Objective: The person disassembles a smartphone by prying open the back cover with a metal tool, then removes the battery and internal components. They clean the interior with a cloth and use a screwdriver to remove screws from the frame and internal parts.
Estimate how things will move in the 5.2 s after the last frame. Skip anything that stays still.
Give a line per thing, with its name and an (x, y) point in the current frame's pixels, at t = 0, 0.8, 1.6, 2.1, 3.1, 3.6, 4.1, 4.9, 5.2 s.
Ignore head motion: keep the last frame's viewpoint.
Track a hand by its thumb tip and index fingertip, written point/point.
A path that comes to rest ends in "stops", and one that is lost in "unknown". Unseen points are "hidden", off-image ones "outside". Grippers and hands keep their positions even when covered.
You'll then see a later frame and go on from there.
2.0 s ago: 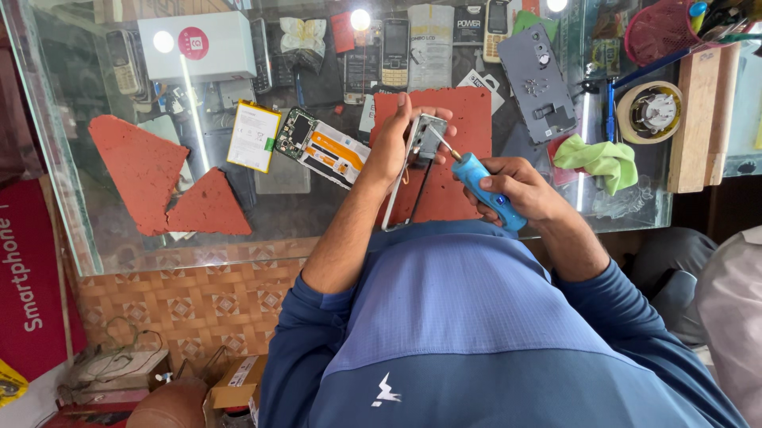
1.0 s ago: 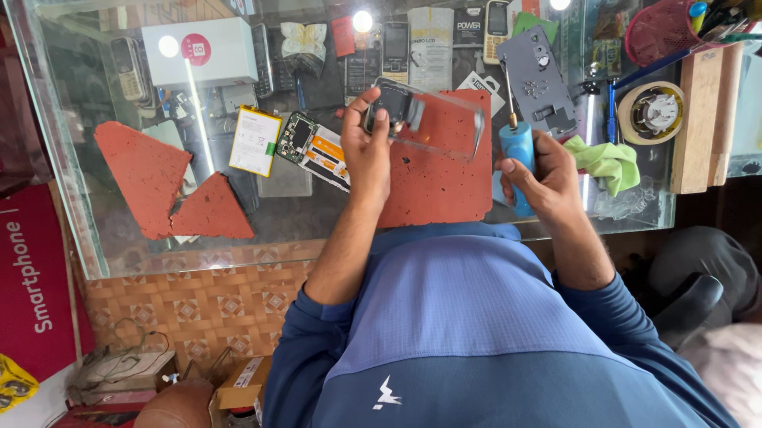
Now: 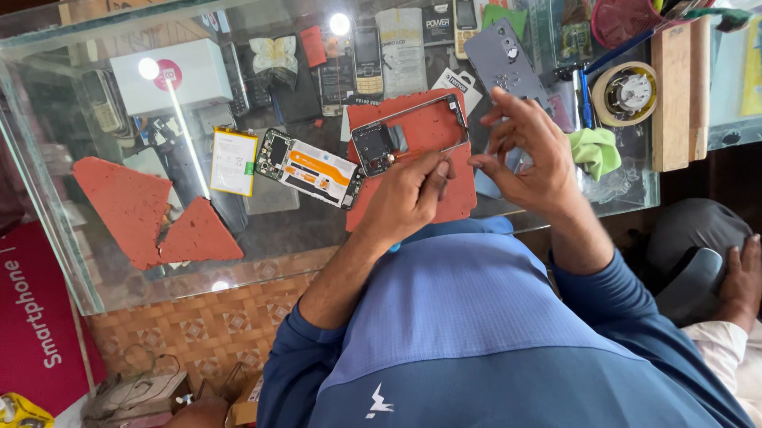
blue-handled rotary tool with metal tip: (417, 202) (406, 216) (404, 225) (407, 220) (402, 237) (396, 247) (384, 219) (397, 183) (402, 169)
left hand: (446, 166)/(445, 179) (435, 189)/(432, 198) (436, 185)/(436, 200) (438, 189)/(436, 194) (437, 194)/(439, 216) (430, 205)/(433, 228) (405, 173)/(413, 192) (401, 135)/(415, 150) (400, 121)/(417, 133)
right hand: (476, 160)/(491, 111) (460, 160)/(461, 157) (460, 146)/(460, 145) (463, 161)/(459, 154) (461, 165)/(463, 157) (496, 128)/(491, 125) (465, 84)/(465, 76) (446, 84)/(444, 73) (447, 89)/(452, 78)

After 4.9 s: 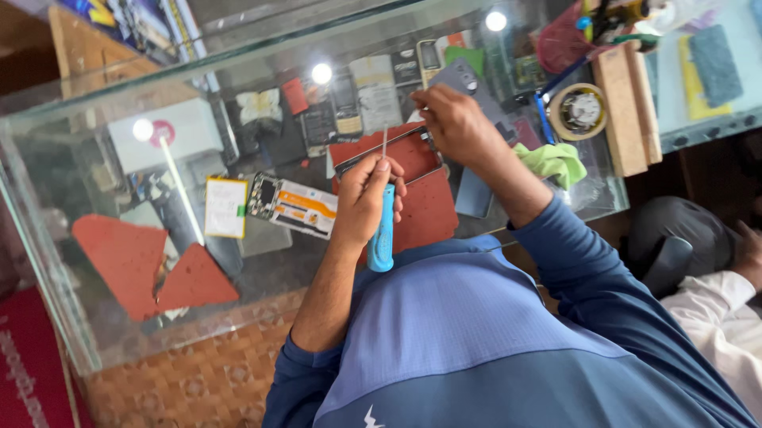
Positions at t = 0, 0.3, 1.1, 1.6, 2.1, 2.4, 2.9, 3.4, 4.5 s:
smartphone mid-frame: (395, 156) (395, 156) (393, 163) (345, 130) (333, 147) (330, 146) (316, 148) (319, 151) (318, 157)
blue-handled rotary tool with metal tip: (383, 206) (388, 193) (458, 169) (457, 195) (449, 215) (451, 222) stops
left hand: (385, 161)/(399, 175) (383, 149)/(400, 159) (391, 192)/(366, 132) (366, 153)/(368, 149) (386, 184)/(338, 153) (386, 186)/(332, 140) (386, 178)/(374, 149) (387, 180)/(379, 146) (393, 181)/(382, 155)
right hand: (425, 114)/(422, 104) (426, 119)/(429, 109) (455, 188)/(453, 174) (452, 216)/(449, 189) (455, 240)/(455, 209) (464, 230)/(453, 204) (444, 246)/(450, 203) stops

